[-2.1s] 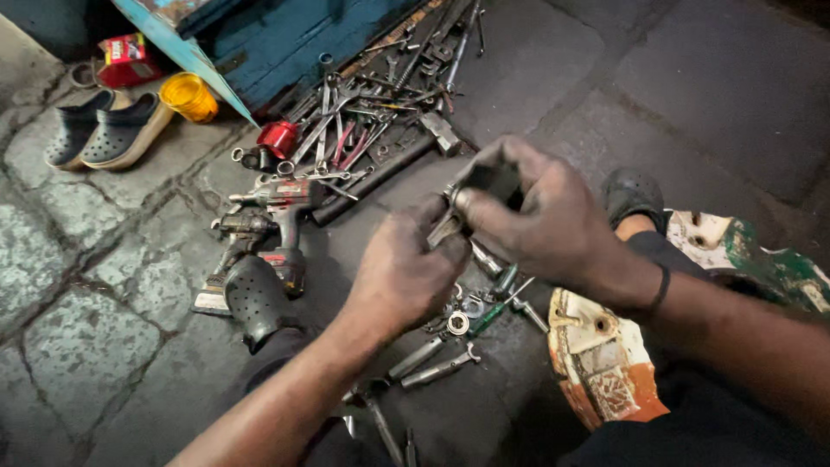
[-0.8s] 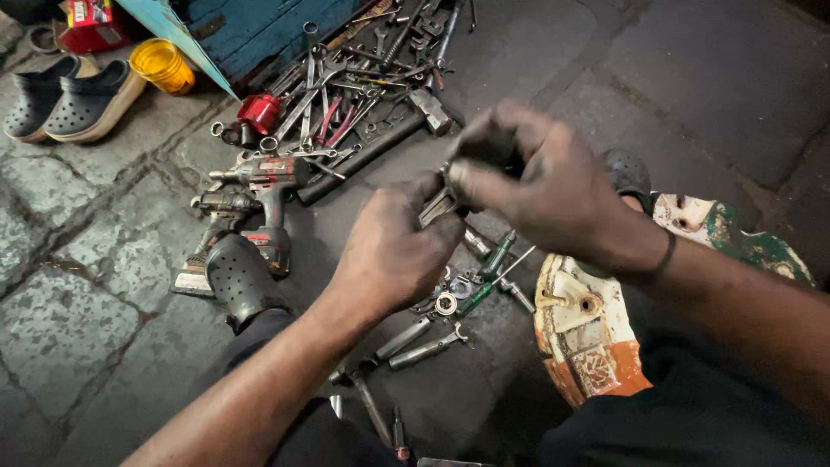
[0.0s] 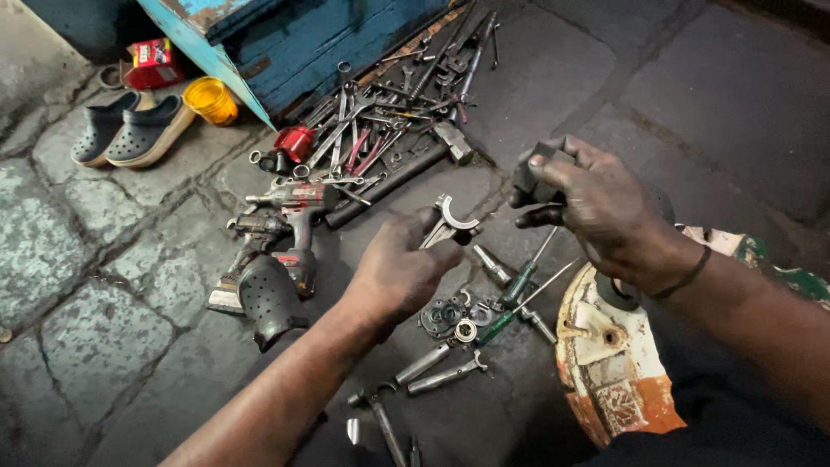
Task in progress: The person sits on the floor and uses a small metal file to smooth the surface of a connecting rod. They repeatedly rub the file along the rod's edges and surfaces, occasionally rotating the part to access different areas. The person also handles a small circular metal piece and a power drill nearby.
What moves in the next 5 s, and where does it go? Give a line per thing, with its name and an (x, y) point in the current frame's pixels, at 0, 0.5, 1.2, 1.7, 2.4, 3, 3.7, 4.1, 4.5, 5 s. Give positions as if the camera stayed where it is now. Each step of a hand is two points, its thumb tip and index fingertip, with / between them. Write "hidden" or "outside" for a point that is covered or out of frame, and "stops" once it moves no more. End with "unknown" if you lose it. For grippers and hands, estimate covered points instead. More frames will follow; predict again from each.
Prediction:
metal connecting rod: (444, 226) (420, 212) (407, 220) (423, 215) (393, 239) (388, 234) (445, 247) (440, 247) (442, 240) (448, 235)
dark folded sandpaper: (532, 175) (519, 193) (517, 208) (509, 214) (495, 218) (487, 215) (477, 211) (480, 216) (474, 208) (481, 197)
left hand: (457, 250)/(453, 237) (416, 226)/(429, 238) (409, 247)/(422, 225) (425, 255)/(427, 226) (383, 207)/(401, 207) (373, 200)/(404, 203) (413, 181)/(461, 221) (414, 183)/(458, 225) (411, 178)/(459, 215) (417, 168)/(463, 211)
right hand: (534, 162)/(525, 168) (523, 184)/(508, 175) (517, 212)/(499, 188) (509, 225)/(491, 208) (487, 228)/(474, 214) (476, 226)/(452, 181) (477, 217)/(482, 209) (452, 222)/(471, 212) (454, 223)/(473, 213) (459, 216)/(474, 200)

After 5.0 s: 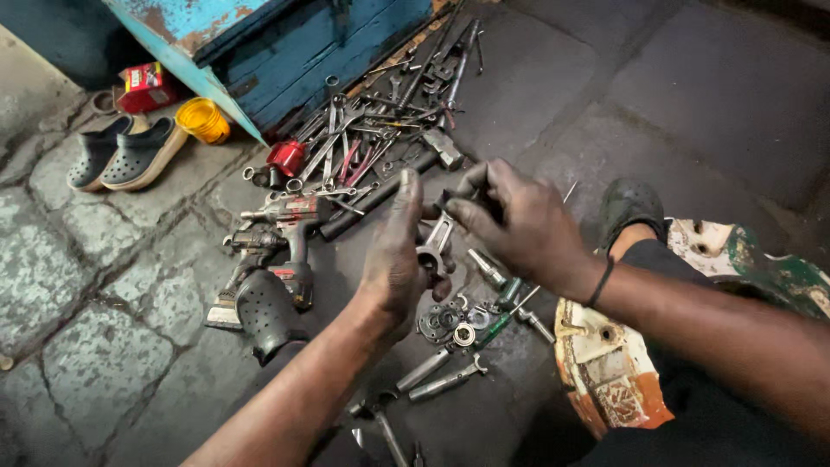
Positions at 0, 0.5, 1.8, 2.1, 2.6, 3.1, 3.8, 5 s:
metal connecting rod: (437, 240) (433, 257) (430, 257) (431, 249) (432, 260) (440, 242) (419, 244) (407, 243)
dark folded sandpaper: (467, 201) (465, 237) (454, 240) (468, 215) (460, 234) (498, 170) (475, 256) (495, 198)
left hand: (402, 176)/(452, 215) (398, 179)/(450, 214) (396, 176)/(431, 192) (394, 179)/(437, 194) (401, 188)/(447, 214) (404, 189)/(446, 211) (366, 183)/(416, 208) (391, 205)/(410, 222)
right hand: (447, 220)/(460, 204) (450, 222)/(463, 208) (443, 229)/(451, 210) (439, 231)/(453, 217) (441, 229)/(456, 213) (501, 167)/(506, 164) (460, 256)/(426, 207) (493, 205)/(491, 207)

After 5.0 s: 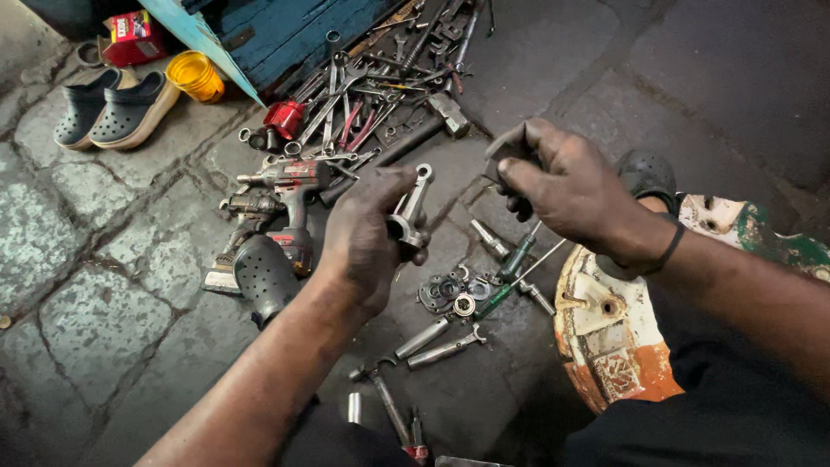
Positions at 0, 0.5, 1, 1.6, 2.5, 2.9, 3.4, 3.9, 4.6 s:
metal connecting rod: (412, 208) (421, 208) (416, 198) (414, 220) (427, 198) (429, 202) (422, 206) (422, 222) (420, 199)
dark folded sandpaper: (506, 163) (465, 168) (467, 168) (462, 206) (475, 179) (472, 160) (465, 183) (461, 203) (454, 189)
left hand: (397, 167)/(416, 186) (415, 187)/(433, 203) (356, 143)/(419, 180) (363, 145)/(434, 168) (359, 139)/(432, 162) (378, 143)/(435, 166) (367, 141)/(427, 161) (372, 146)/(436, 171) (366, 150)/(438, 177)
right hand: (504, 170)/(502, 172) (451, 183)/(460, 173) (447, 192)/(444, 177) (441, 193)/(441, 174) (441, 180)/(444, 165) (446, 178)/(449, 166) (437, 175)/(452, 168) (449, 159)/(457, 157) (432, 190)/(447, 173)

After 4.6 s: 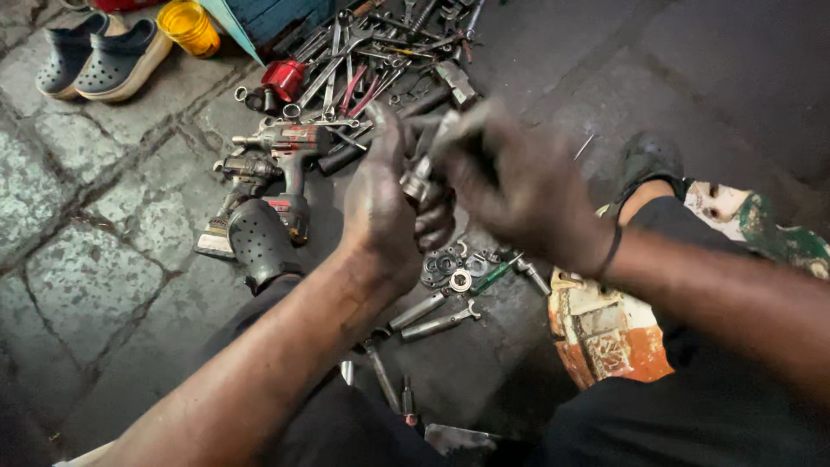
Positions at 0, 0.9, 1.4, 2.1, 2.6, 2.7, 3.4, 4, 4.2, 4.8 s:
metal connecting rod: (427, 166) (428, 164) (431, 171) (450, 189) (460, 163) (464, 161) (486, 198) (469, 192) (429, 177) (289, 149)
dark folded sandpaper: (464, 156) (491, 231) (534, 147) (537, 212) (537, 180) (539, 178) (518, 205) (518, 209) (510, 190) (537, 223)
left hand: (373, 110)/(447, 143) (367, 99)/(431, 140) (428, 175)/(436, 165) (447, 202)/(444, 170) (441, 185)/(435, 153) (441, 189)/(437, 160) (475, 228)/(481, 180) (467, 224)/(466, 191) (443, 211)/(431, 175) (323, 157)/(303, 150)
right hand: (441, 156)/(458, 139) (467, 214)/(431, 154) (534, 155)/(511, 138) (490, 191)/(483, 195) (495, 200)/(486, 181) (496, 194)/(492, 172) (476, 236)/(464, 200) (511, 192)/(497, 202) (523, 194)/(504, 176) (546, 233)/(542, 220)

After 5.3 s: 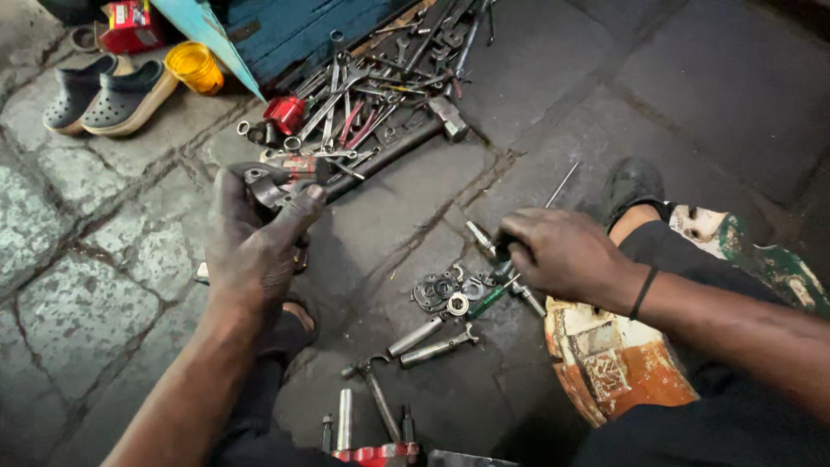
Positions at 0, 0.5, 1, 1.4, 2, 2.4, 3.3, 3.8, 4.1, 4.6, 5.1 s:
metal connecting rod: (268, 189) (228, 174) (170, 176) (267, 158) (292, 170) (340, 164) (347, 165) (309, 168) (302, 158) (282, 144) (279, 152)
dark folded sandpaper: (506, 241) (478, 243) (482, 149) (339, 193) (361, 123) (423, 129) (518, 120) (467, 154) (455, 126) (447, 137) (440, 148)
left hand: (316, 191)/(283, 178) (278, 166)/(237, 157) (207, 150)/(151, 151) (293, 142)/(236, 130) (324, 154)/(273, 141) (379, 166)/(338, 140) (345, 168)/(327, 148) (317, 172)/(299, 163) (311, 158)/(296, 151) (293, 145)/(281, 137) (282, 152)/(276, 141)
right hand: (517, 251)/(511, 239) (489, 248)/(477, 232) (500, 164)/(488, 148) (362, 201)/(346, 194) (377, 127)/(366, 108) (432, 144)/(428, 128) (524, 122)/(512, 108) (467, 155)/(465, 151) (452, 110)/(445, 113) (384, 221)/(371, 226) (390, 223)/(375, 218)

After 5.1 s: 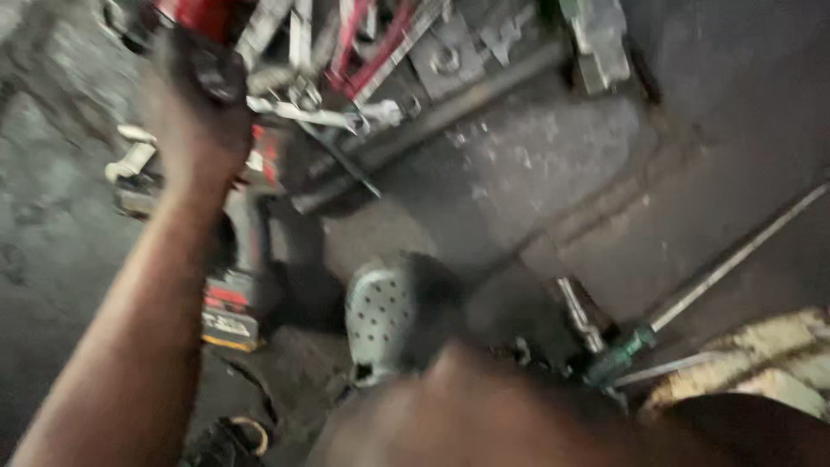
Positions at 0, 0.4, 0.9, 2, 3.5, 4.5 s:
metal connecting rod: (215, 75) (310, 12) hidden hidden hidden hidden
dark folded sandpaper: (544, 83) (527, 91) (535, 118) (517, 152) (506, 135) (499, 134)
long open-ended steel wrench: (263, 26) (263, 26) (452, 55) (411, 25) stops
long ring-ended steel wrench: (301, 32) (301, 32) outside outside stops
left hand: (224, 72)/(203, 51) (325, 12)/outside (443, 107)/(429, 37) (384, 45)/(385, 23) outside outside
right hand: (425, 380)/(398, 365) (535, 107)/(530, 93) (543, 119)/(537, 111) (520, 148)/(515, 138) (510, 139)/(505, 130) (504, 141)/(502, 122)

